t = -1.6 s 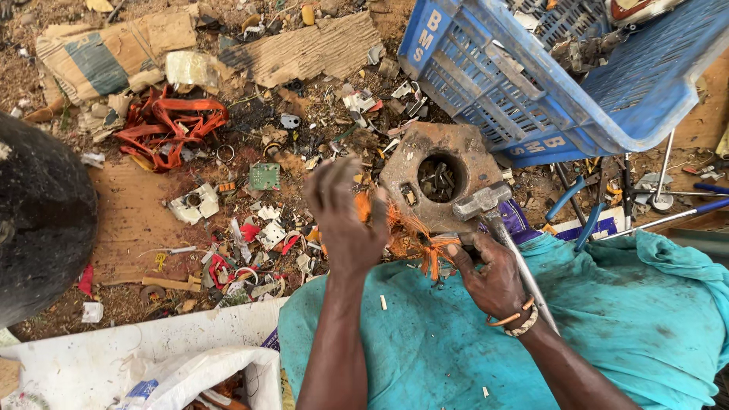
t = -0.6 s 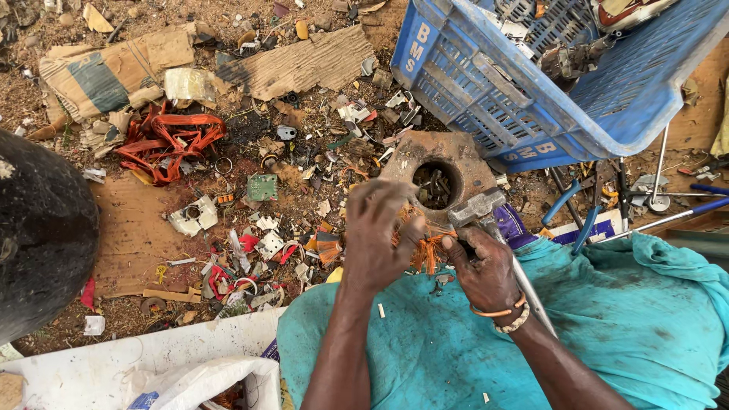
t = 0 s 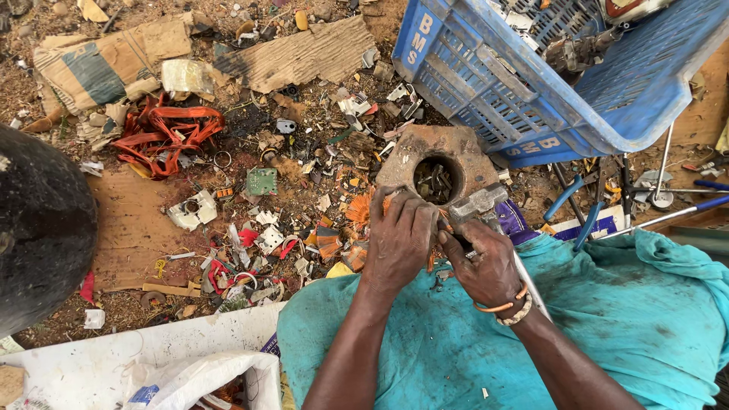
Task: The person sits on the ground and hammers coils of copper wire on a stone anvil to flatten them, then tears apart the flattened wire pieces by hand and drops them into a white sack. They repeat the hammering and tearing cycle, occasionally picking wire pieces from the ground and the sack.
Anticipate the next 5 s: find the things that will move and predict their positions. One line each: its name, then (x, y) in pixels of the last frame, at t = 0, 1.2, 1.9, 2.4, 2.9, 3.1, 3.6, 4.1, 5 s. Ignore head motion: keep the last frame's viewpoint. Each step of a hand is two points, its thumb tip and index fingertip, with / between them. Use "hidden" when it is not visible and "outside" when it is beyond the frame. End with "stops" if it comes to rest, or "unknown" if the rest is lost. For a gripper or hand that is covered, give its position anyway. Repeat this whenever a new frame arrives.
bundle of copper wire: (434, 241) (424, 250) (404, 223) (421, 224) (358, 217) (365, 215) (361, 214) (415, 188) (323, 201)
small dark metal core piece: (444, 225) (433, 223) (439, 210) (433, 204) (409, 199) (434, 196) hidden hidden hidden
left hand: (431, 214)/(427, 207) (424, 213)/(415, 202) (371, 190)/(365, 184) (383, 186)/(389, 190) (313, 174)/(321, 171) (329, 168)/(337, 167) (328, 158)/(337, 160) (339, 168)/(346, 160) (363, 175)/(364, 160)
right hand: (442, 239)/(449, 235) (431, 231)/(436, 220) (437, 218)/(438, 204) (449, 216)/(431, 192) (414, 204)/(410, 182) (429, 198)/(433, 180) (320, 201)/(336, 100) (422, 189)/(426, 157) (325, 186)/(314, 109)

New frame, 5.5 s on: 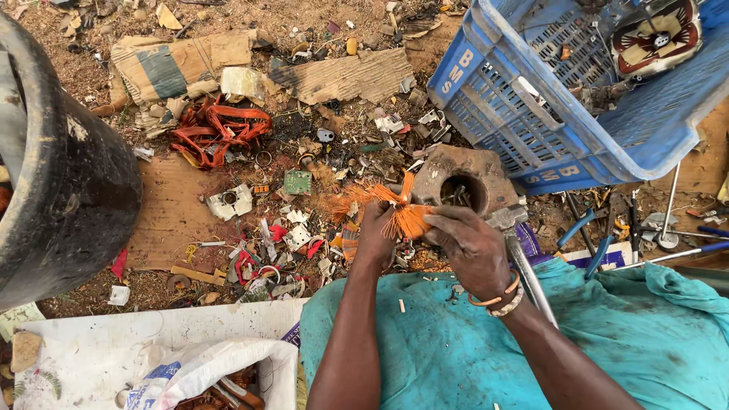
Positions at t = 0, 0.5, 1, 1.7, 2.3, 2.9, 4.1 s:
bundle of copper wire: (393, 210) (439, 214) (441, 219) (449, 227) (445, 230) (412, 208) (432, 203)
left hand: (403, 199)/(415, 199) (434, 217)/(427, 203) (424, 211)/(424, 197) (431, 217)/(425, 194) (433, 216)/(419, 188) (425, 206)/(425, 189) (431, 205)/(422, 176)
right hand: (432, 234)/(431, 212) (454, 219)/(456, 206) (442, 226)/(448, 209) (439, 236)/(445, 212) (448, 221)/(451, 214) (392, 219)/(415, 118) (422, 215)/(434, 188)

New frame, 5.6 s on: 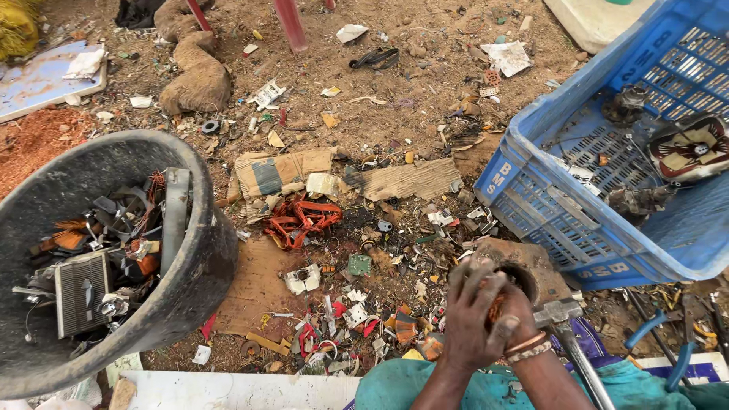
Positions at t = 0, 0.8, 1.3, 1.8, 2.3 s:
bundle of copper wire: (497, 305) (476, 354) (460, 394) hidden hidden
left hand: (509, 319)/(494, 274) (503, 292)/(474, 254) outside outside (439, 349)/(425, 339)
right hand: (492, 261)/(471, 261) (512, 284)/(487, 280) outside/(425, 407) outside outside

